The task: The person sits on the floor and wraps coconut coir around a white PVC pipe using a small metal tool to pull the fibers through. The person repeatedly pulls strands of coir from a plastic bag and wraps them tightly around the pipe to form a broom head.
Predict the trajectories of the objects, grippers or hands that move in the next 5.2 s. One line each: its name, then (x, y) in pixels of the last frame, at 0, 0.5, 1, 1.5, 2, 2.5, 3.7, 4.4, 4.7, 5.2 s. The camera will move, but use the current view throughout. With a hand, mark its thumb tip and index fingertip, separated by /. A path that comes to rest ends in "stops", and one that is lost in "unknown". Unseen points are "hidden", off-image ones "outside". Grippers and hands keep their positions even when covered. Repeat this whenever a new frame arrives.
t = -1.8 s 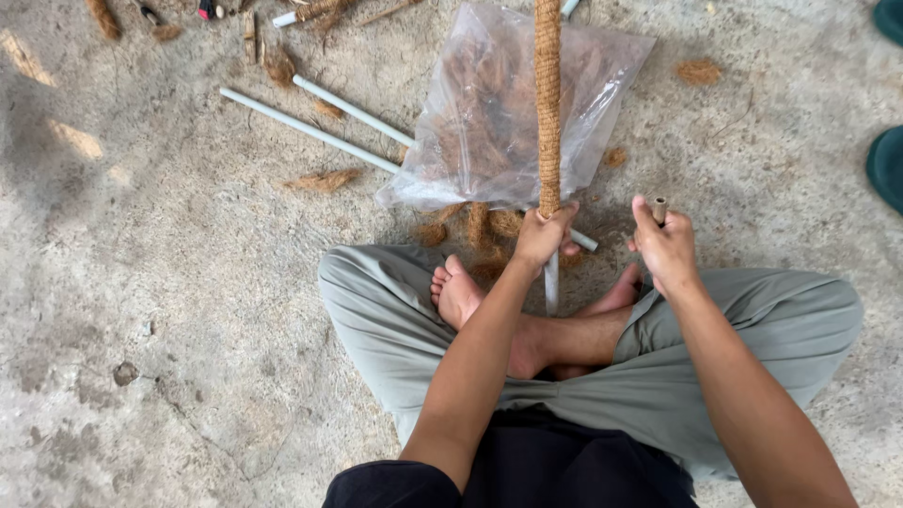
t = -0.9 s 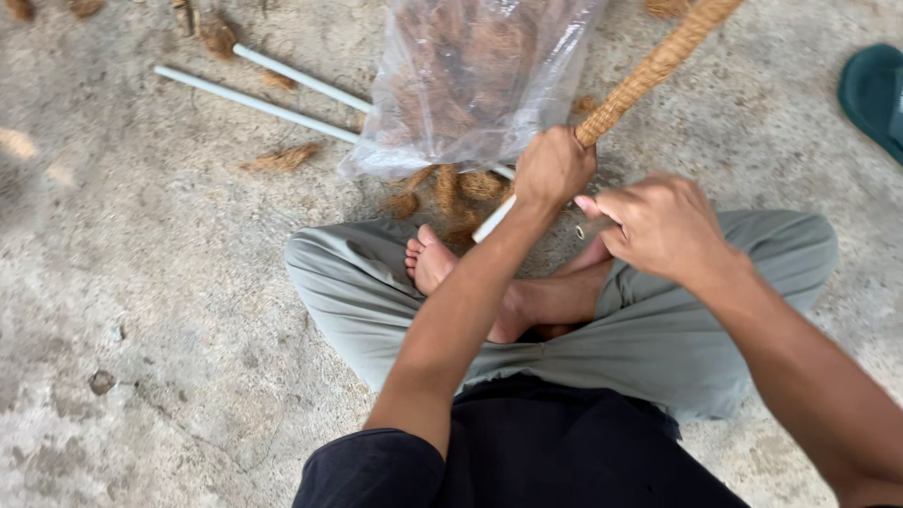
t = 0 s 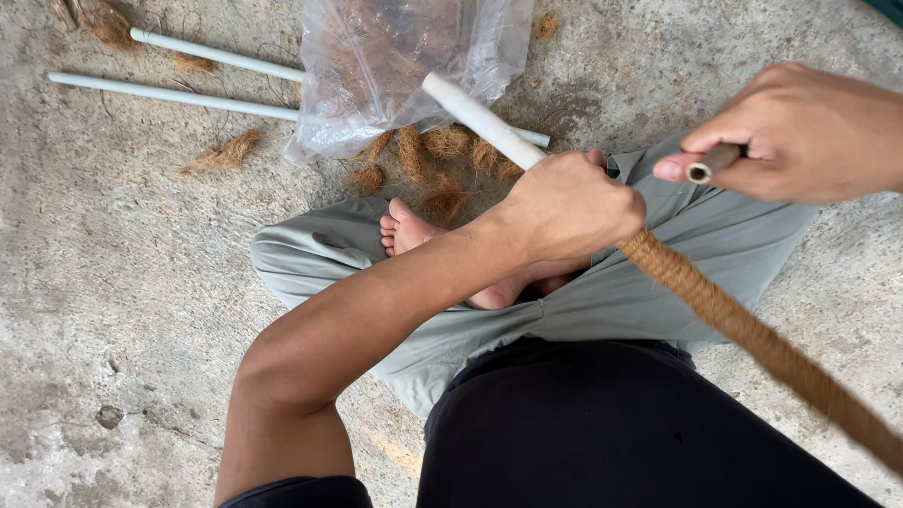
coir-wrapped white PVC pipe: (720, 310) (636, 270) (540, 145) (466, 88) outside outside outside outside (503, 1) outside
small hollow tube tool: (715, 162) (621, 131) outside outside outside outside (519, 108) (603, 81) (630, 79) (688, 163)
left hand: (596, 217)/(587, 218) (564, 132)/(550, 120) outside outside outside outside (489, 85)/(482, 78) (527, 89)/(546, 89) (553, 99)/(553, 118) (602, 85)/(569, 75)
right hand: (671, 191)/(709, 189) (573, 131)/(587, 169) outside/(443, 17) outside/(371, 10) outside/(348, 8) outside/(441, 5) (495, 107)/(502, 102) (566, 80)/(597, 116) (598, 71)/(627, 113) (655, 148)/(680, 182)

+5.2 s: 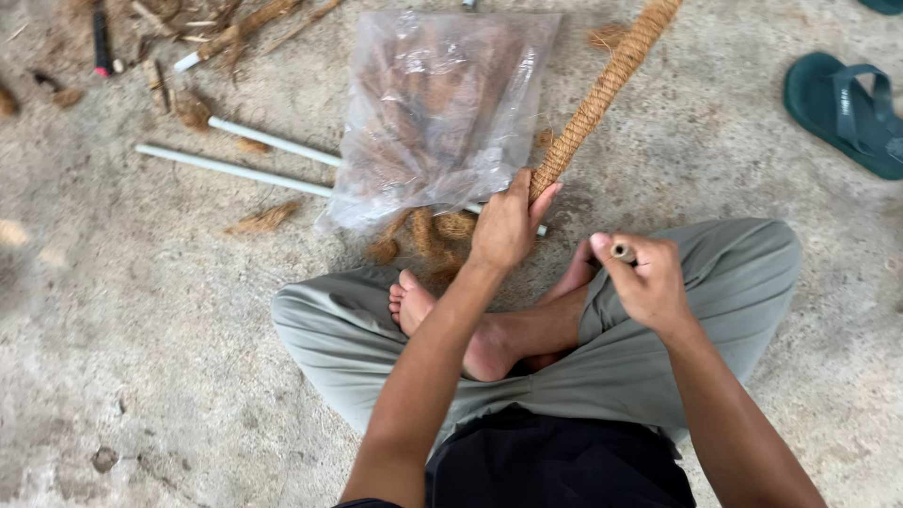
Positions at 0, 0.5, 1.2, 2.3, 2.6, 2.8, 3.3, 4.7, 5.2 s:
coir-wrapped white PVC pipe: (595, 102) (653, 328) (634, 380) (413, 271) (537, 107) (559, 70) (639, 181) (632, 195) (619, 203)
small hollow tube tool: (625, 255) (582, 249) (563, 273) (439, 199) (487, 228) (519, 248) (600, 299) (568, 228) (557, 236)
left hand: (557, 190)/(534, 180) (567, 295)/(585, 274) (555, 358)/(583, 328) (289, 157)/(301, 185) (314, 134)/(334, 167) (376, 143)/(398, 180) (528, 203)/(528, 226) (577, 240)/(570, 225) (573, 230)/(556, 233)
right hand: (596, 241)/(622, 271) (574, 261)/(574, 265) (543, 288)/(553, 312) (421, 204)/(432, 220) (449, 209)/(456, 235) (508, 214)/(514, 238) (576, 289)/(584, 310) (574, 224)/(576, 218) (585, 210)/(598, 214)

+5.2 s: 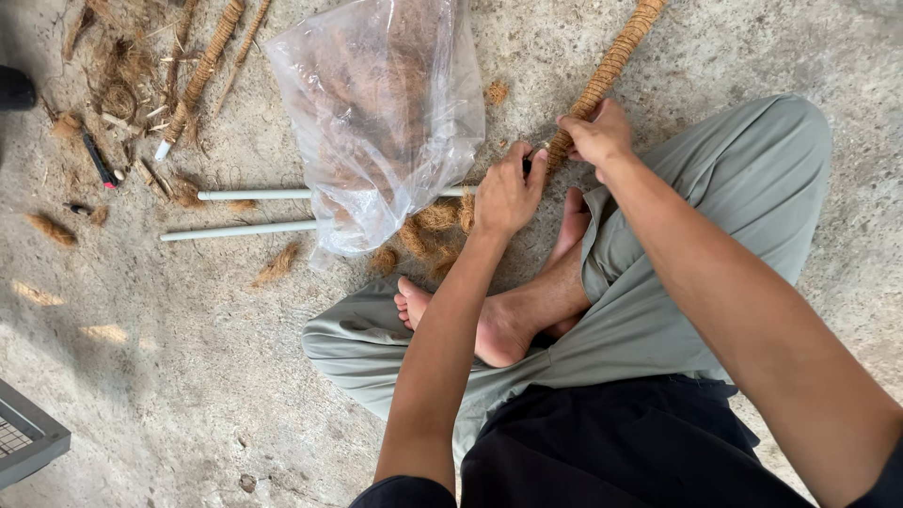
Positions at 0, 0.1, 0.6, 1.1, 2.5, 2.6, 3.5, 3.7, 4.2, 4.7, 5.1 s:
coir-wrapped white PVC pipe: (595, 93) (598, 87) (601, 98) (584, 89) (532, 20) (515, 15) (480, 30) (488, 33) (472, 19) outside (511, 79)
small hollow tube tool: (529, 162) (526, 166) hidden hidden (469, 427) (462, 453) (397, 317) (384, 268) (442, 209) (480, 260) (438, 335)
left hand: (542, 150)/(529, 158) (540, 154)/(526, 169) (512, 176)/(511, 203) (475, 218)/(487, 251) (460, 458)/(487, 422) (457, 485)/(482, 443) (403, 336)/(410, 326) (393, 274)/(404, 273) (449, 208)/(450, 208) (482, 283)/(484, 272) (444, 360)/(444, 330)
right hand: (560, 117)/(578, 115) (564, 114)/(582, 107) (572, 112)/(590, 101) (559, 107)/(575, 96) (489, 50)/(492, 47) (474, 48)/(478, 44) (466, 47)/(475, 55) (486, 58)/(486, 67) (466, 62)/(471, 63) (510, 17)/(519, 24) (488, 49)/(498, 59)

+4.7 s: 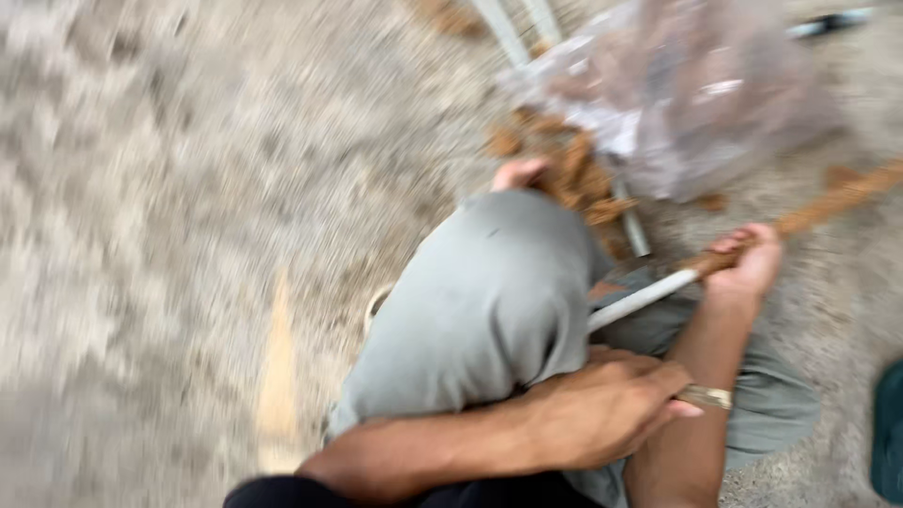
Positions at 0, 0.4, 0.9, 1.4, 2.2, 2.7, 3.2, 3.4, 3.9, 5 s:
coir-wrapped white PVC pipe: (790, 226) (703, 250) (712, 255) (713, 242) (693, 264) stops
small hollow tube tool: (701, 397) (569, 367) (501, 360) (541, 381) (630, 326) (688, 344) (739, 361) (710, 341) (629, 305) (630, 305)
tuft of brown coir fiber: hidden hidden (571, 264) (571, 264) (571, 264) (571, 264) (571, 264) (591, 258) (589, 266) (588, 277)
left hand: (691, 414)/(672, 394) (555, 389)/(562, 362) (498, 379)/(504, 368) (548, 397)/(537, 392) (630, 349)/(633, 308) (565, 245)/(573, 242) (580, 275)/(596, 264) (590, 264)/(592, 244) (589, 272)/(589, 280) (595, 277)/(592, 272)
right hand: (754, 224)/(750, 235) (725, 220)/(719, 231) (694, 243)/(688, 249) (677, 244)/(675, 242) (617, 318)/(611, 300) (793, 409)/(788, 412) (720, 341)/(723, 348) (688, 319)/(693, 329) (598, 290)/(612, 282) (599, 289)/(609, 291)

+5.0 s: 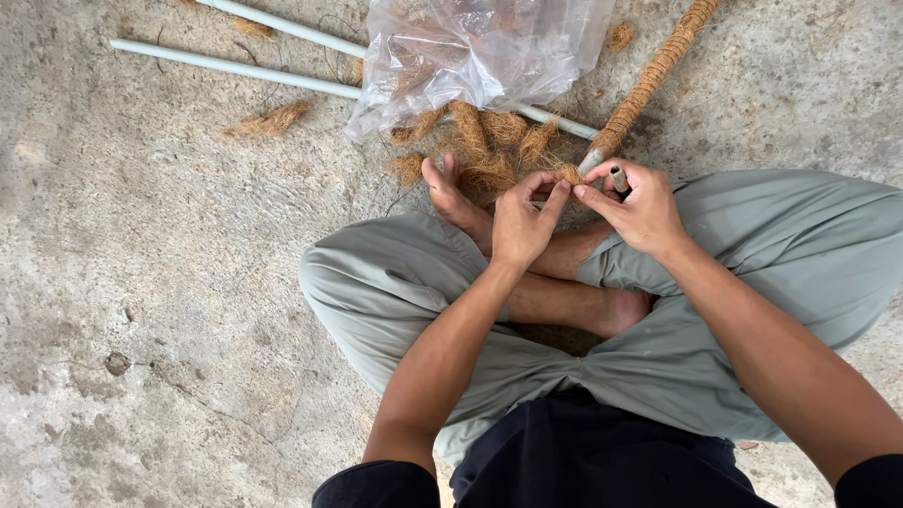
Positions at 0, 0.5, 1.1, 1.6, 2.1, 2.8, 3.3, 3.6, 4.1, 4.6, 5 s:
small hollow tube tool: (619, 181) (627, 178) (638, 165) (624, 177) (624, 175) (633, 171) (629, 176) (629, 176) (628, 173) (629, 172) (623, 177)
tuft of brown coir fiber: (567, 175) (575, 173) (582, 175) (581, 169) (583, 168) (594, 159) (589, 165) (588, 165) (585, 162) (584, 160) (580, 152)
left hand: (566, 184)/(561, 179) (576, 187)/(572, 176) (574, 184)/(572, 179) (572, 184)/(564, 176) (572, 183)/(567, 178) (578, 180)/(557, 174) (576, 185)/(567, 179) (570, 181)/(564, 176) (565, 173)/(560, 170) (561, 169)/(559, 167) (557, 168)/(555, 163)
right hand: (578, 191)/(590, 183) (588, 189)/(597, 184) (602, 176)/(605, 176) (585, 184)/(594, 185) (589, 181)/(601, 190) (597, 172)/(607, 183) (592, 178)/(596, 176) (593, 177)/(600, 177) (593, 176)/(600, 181) (594, 176)/(606, 180) (580, 188)/(589, 178)

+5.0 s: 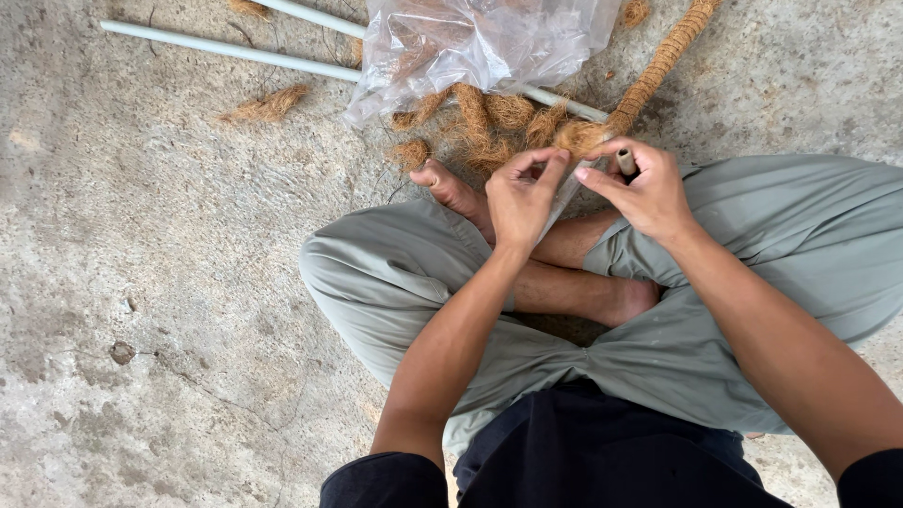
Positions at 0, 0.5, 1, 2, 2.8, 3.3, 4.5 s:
small hollow tube tool: (626, 164) (624, 158) (615, 162) (631, 162) (632, 171) (663, 146) (644, 163)
tuft of brown coir fiber: (581, 138) (580, 144) (573, 147) (583, 147) (565, 151) (603, 152) (568, 154)
left hand: (558, 155)/(555, 150) (563, 162)/(564, 160) (554, 158)/(554, 159) (582, 161)/(566, 172) (549, 151)/(552, 162) (588, 181)/(579, 179) (532, 149)/(531, 126)
right hand: (582, 176)/(591, 165) (586, 166)/(598, 174) (582, 169)/(599, 177) (589, 167)/(595, 164) (588, 169)/(597, 165) (616, 150)/(620, 147) (601, 159)/(613, 162)

